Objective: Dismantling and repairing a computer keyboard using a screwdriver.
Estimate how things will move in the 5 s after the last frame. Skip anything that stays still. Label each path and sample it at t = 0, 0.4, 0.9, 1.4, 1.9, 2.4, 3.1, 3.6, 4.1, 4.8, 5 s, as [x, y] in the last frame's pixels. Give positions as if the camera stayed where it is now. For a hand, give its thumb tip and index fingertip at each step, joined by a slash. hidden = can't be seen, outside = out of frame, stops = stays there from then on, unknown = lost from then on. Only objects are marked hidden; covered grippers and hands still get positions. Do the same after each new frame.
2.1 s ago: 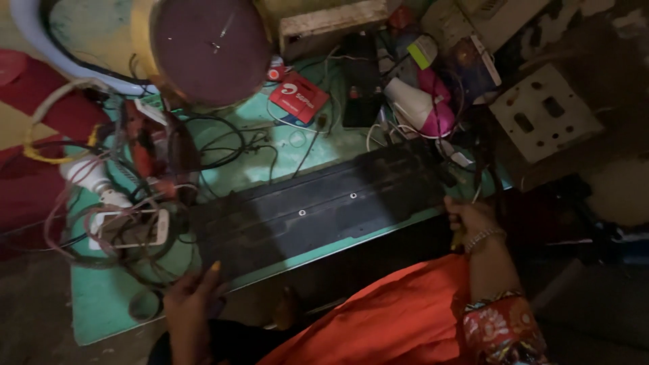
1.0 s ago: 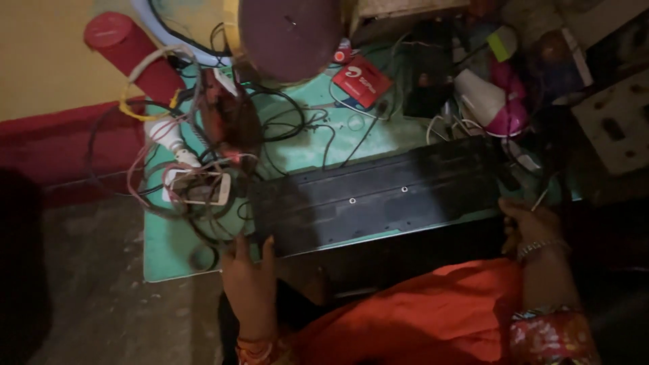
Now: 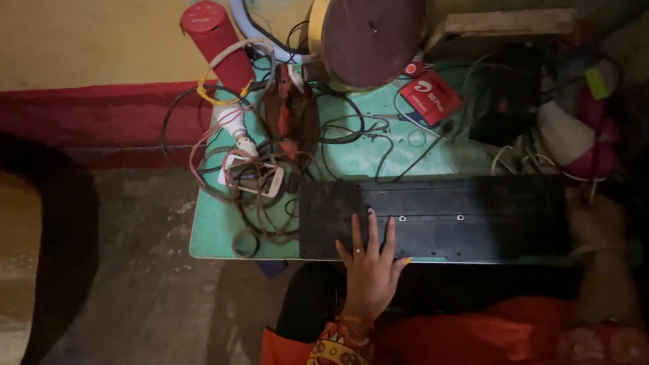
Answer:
black computer keyboard: [431, 218] [428, 218] [425, 216] [428, 217] [427, 217] [423, 218] [438, 212] [442, 213] [427, 218] [413, 224] [430, 216]
yellow-handled screwdriver: [589, 207] [580, 192] [583, 188] [589, 187] [586, 187] [592, 186] [596, 191] [600, 185] [577, 185] stops
left hand: [408, 257]/[392, 219] [406, 258]/[391, 218] [404, 259]/[391, 216] [403, 256]/[392, 217] [404, 256]/[393, 218] [487, 275]/[461, 215] [545, 259]/[577, 167] [539, 257]/[577, 168] [538, 225]/[572, 169] [498, 271]/[484, 215] [365, 248]/[344, 225]
right hand: [575, 188]/[579, 198] [553, 177]/[572, 185] [552, 173]/[556, 182] [556, 171]/[554, 179] [556, 174]/[556, 183] [566, 171]/[560, 180] [567, 186]/[559, 180] [564, 173]/[557, 179] [554, 178]/[548, 172] [546, 171]/[549, 175] [546, 172]/[549, 175]

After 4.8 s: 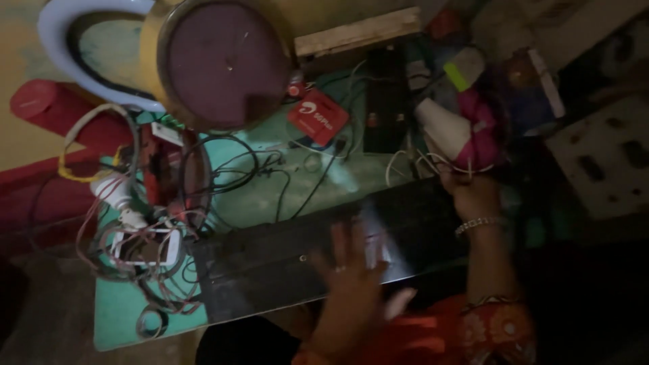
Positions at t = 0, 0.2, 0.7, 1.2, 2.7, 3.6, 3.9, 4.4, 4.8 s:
black computer keyboard: [332, 250] [332, 247] [332, 248] [338, 246] [325, 255] [322, 247] [320, 247] [322, 246] [317, 252]
yellow-handled screwdriver: [471, 177] [475, 177] [470, 180] [481, 174] [392, 175] [345, 172] stops
left hand: [402, 294]/[375, 239] [264, 303]/[232, 287] [252, 315]/[205, 300] [242, 314]/[198, 298] [212, 310]/[196, 298] [223, 307]/[232, 294] [225, 306]/[237, 293] [221, 309]/[233, 297] [210, 317]/[212, 305]
right hand: [441, 170]/[450, 171] [441, 171]/[450, 170] [436, 172]/[448, 170] [448, 173]/[460, 173] [393, 160]/[399, 137] [268, 177]/[267, 171] [267, 173]/[269, 167] [315, 203]/[317, 200] [332, 218]/[331, 213]

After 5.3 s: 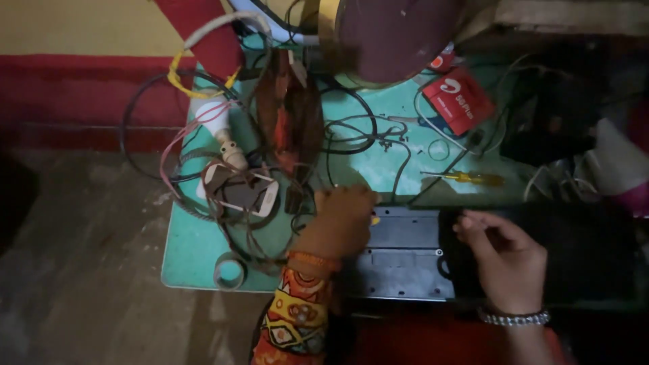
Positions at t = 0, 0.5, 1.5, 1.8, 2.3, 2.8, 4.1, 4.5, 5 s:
black computer keyboard: [473, 254] [479, 247] [477, 241] [475, 239] [468, 239] stops
left hand: [359, 216]/[370, 201] [374, 220]/[381, 209] [376, 214]/[381, 201] [375, 211]/[383, 192] [363, 163]/[364, 146] [340, 145]/[341, 134] [363, 203]/[368, 168] [337, 225]/[354, 193] [329, 208]/[331, 188]
right hand: [468, 221]/[467, 212] [453, 220]/[454, 210] [438, 223]/[438, 214] [438, 223]/[438, 213] [438, 221]/[437, 212] [433, 217]/[433, 208] [430, 207]/[431, 199] [428, 209]/[430, 200] [425, 207]/[426, 199]

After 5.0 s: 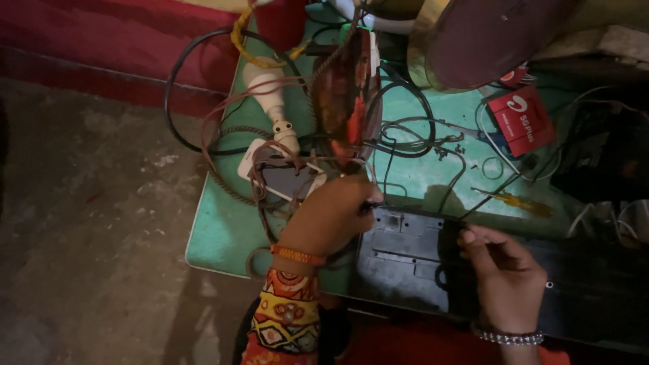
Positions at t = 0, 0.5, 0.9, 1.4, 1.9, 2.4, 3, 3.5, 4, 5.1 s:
black computer keyboard: [505, 277] [504, 275] [506, 275] [506, 275] [503, 275] [514, 275] [497, 268] [489, 270] stops
left hand: [370, 220]/[376, 198] [368, 213]/[372, 201] [368, 212]/[372, 201] [365, 208]/[369, 198] [364, 210]/[367, 199] [364, 209]/[370, 196] [421, 322]/[430, 278] [390, 328]/[355, 276] [405, 336]/[361, 271] [418, 333]/[394, 269]
right hand: [470, 235]/[471, 227] [460, 241]/[462, 227] [456, 241]/[459, 230] [461, 240]/[463, 230] [475, 195]/[485, 189] [524, 193]/[535, 181] outside outside outside outside

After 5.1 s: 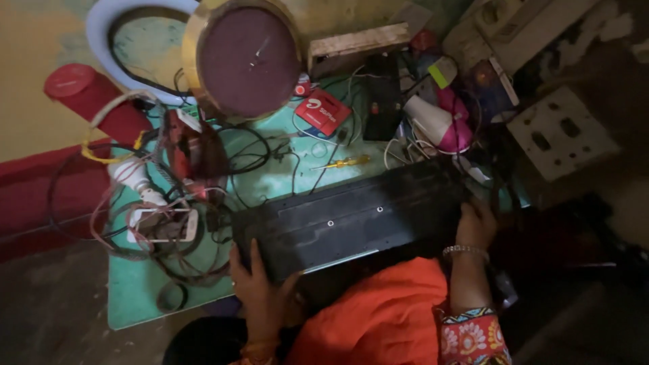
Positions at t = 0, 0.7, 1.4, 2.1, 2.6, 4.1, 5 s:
black computer keyboard: [354, 218] [356, 216] [353, 216] [358, 215] [370, 219] [370, 209] [366, 206]
left hand: [300, 275]/[252, 239] [301, 272]/[254, 238] [304, 267]/[249, 235] [406, 245]/[407, 166] [412, 243]/[402, 166] [410, 221]/[384, 186] [407, 208]/[378, 180]
right hand: [466, 204]/[470, 195] [458, 246]/[450, 224] [428, 252]/[439, 228] [425, 244]/[425, 234] [426, 237]/[420, 232] [427, 225]/[423, 221] [430, 212]/[424, 211]

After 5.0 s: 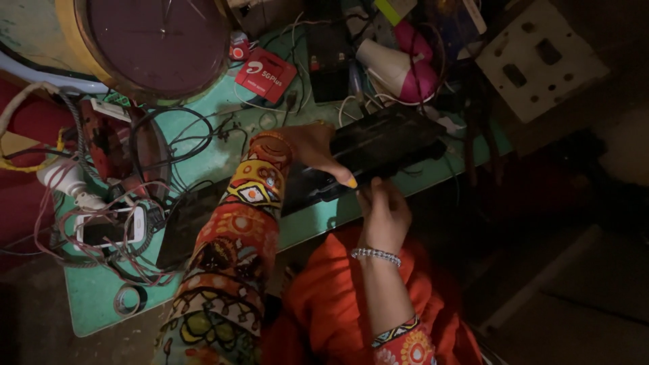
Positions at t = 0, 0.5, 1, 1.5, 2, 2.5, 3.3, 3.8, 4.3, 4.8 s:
left hand: [346, 181]/[320, 150] [345, 180]/[316, 155] [342, 174]/[321, 142] [341, 174]/[315, 152] [345, 173]/[322, 148] [348, 179]/[322, 155] [291, 216]/[275, 194] [352, 186]/[318, 167] [348, 191]/[312, 167] [353, 198]/[318, 151]
right hand: [378, 181]/[376, 179] [378, 181]/[377, 179] [374, 172]/[384, 169] [374, 171]/[383, 169] [376, 168]/[383, 166] [376, 171]/[382, 168] [380, 174]/[384, 173] [382, 177]/[385, 176] [379, 181]/[385, 176] [378, 189]/[384, 181]

